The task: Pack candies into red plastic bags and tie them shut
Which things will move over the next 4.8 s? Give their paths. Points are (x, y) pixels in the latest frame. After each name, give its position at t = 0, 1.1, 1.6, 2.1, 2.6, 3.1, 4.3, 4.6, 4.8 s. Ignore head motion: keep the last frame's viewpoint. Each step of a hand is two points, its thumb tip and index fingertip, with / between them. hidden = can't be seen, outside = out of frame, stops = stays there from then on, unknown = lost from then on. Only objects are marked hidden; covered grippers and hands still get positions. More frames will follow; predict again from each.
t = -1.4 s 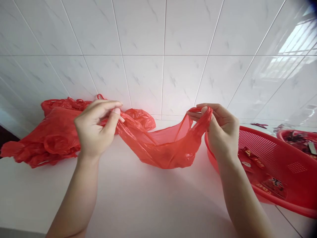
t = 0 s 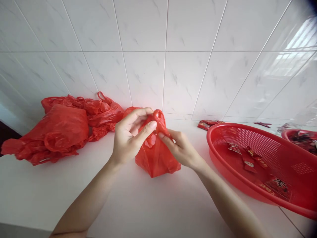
red plastic bag with candies: (157, 153) (163, 145) (159, 141) (160, 141) (159, 140) (158, 163) (157, 159) (158, 155) (159, 154)
left hand: (155, 124)/(154, 112) (144, 136)/(146, 115) (140, 120)/(142, 117) (137, 122)/(139, 113) (135, 109)/(140, 113) (161, 129)/(166, 133) (158, 130)/(163, 132) (153, 126)/(159, 125) (151, 127)/(154, 125)
right hand: (161, 134)/(158, 143) (182, 117)/(179, 122) (187, 114)/(183, 120) (185, 116)/(183, 121) (189, 113)/(187, 119) (163, 132)/(167, 143) (165, 135)/(160, 134) (170, 131)/(169, 134) (173, 139)/(172, 141)

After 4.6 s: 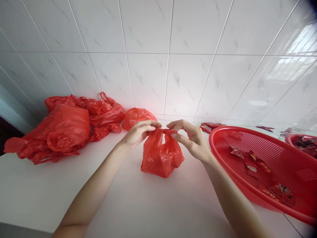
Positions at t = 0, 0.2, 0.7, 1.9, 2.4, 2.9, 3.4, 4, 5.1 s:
red plastic bag with candies: (161, 157) (161, 156) (162, 156) (162, 164) (157, 157) (172, 152) (173, 154) (166, 161) (157, 149)
left hand: (156, 128)/(162, 127) (154, 129)/(157, 126) (154, 132)/(155, 130) (158, 124)/(159, 124) (161, 126)/(162, 126) (170, 152)/(167, 120) (171, 150)/(168, 152) (163, 128)/(166, 133) (156, 122)/(158, 128)
right hand: (174, 133)/(173, 136) (176, 142)/(176, 144) (188, 162)/(191, 166) (154, 158)/(161, 159) (157, 158)/(155, 150) (172, 128)/(170, 135) (170, 129)/(171, 138) (164, 136)/(161, 146) (165, 136)/(165, 145)

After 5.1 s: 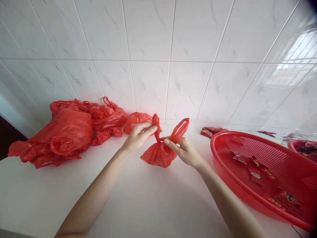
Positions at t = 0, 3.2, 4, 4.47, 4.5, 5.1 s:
red plastic bag with candies: (160, 154) (33, 157) stops
large bundle of red plastic bags: (62, 138) (62, 138) (60, 99) (102, 104) (102, 104) (100, 101)
right hand: (167, 140)/(166, 149) (192, 141)/(188, 138) (194, 141)/(190, 138) (188, 141)/(185, 140) (189, 141)/(185, 140) (192, 142)/(186, 141)

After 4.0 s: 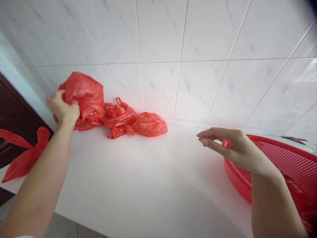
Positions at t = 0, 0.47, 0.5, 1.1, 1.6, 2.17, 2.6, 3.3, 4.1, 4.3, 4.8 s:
large bundle of red plastic bags: (83, 99) (116, 103) (116, 103) (114, 101) stops
thin red plastic bag: (120, 132) (120, 132) (120, 132) (124, 131) (138, 141) (176, 136) (177, 139) (182, 144) (182, 155) (183, 160) (174, 156)
left hand: (77, 105)/(64, 97) (125, 109)/(123, 101) (125, 109)/(123, 101) (119, 125)/(118, 122) (136, 141)/(138, 139) (168, 123)/(158, 131) (176, 126)/(169, 135) (160, 130)/(160, 126) (159, 143)/(168, 138) (177, 149)/(181, 156) unknown
right hand: (203, 142)/(199, 139) (197, 141)/(193, 141) (197, 141)/(193, 141) (201, 143)/(195, 142) (191, 144)/(187, 127) (195, 136)/(190, 132) (184, 144)/(182, 120) (206, 137)/(204, 121) (194, 170)/(176, 145) (194, 172)/(179, 160) (198, 173)/(192, 169)

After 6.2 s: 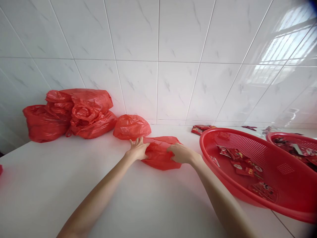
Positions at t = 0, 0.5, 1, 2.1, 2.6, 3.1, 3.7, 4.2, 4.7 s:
handful of red wrapped candies: (245, 169) (245, 169) (245, 169) (245, 169) (236, 165) (228, 161) (225, 154) (222, 154) (220, 153)
left hand: (148, 157)/(149, 147) (151, 158)/(154, 145) (149, 160)/(150, 153) outside outside outside outside outside outside
right hand: (176, 158)/(169, 157) (181, 167)/(177, 162) (183, 168)/(175, 163) (270, 192)/(243, 164) unknown

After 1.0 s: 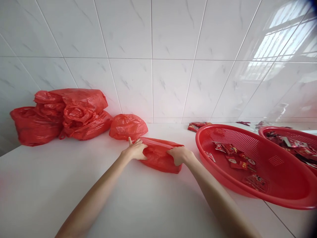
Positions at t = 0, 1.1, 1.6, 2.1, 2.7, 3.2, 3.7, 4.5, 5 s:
handful of red wrapped candies: (239, 163) (239, 163) (231, 160) (223, 156) (220, 150) (217, 149) (215, 149) (223, 142) (226, 137)
left hand: (147, 159)/(147, 152) outside outside outside outside outside outside outside (168, 182)/(169, 168)
right hand: (180, 166)/(172, 160) (263, 184)/(238, 158) unknown

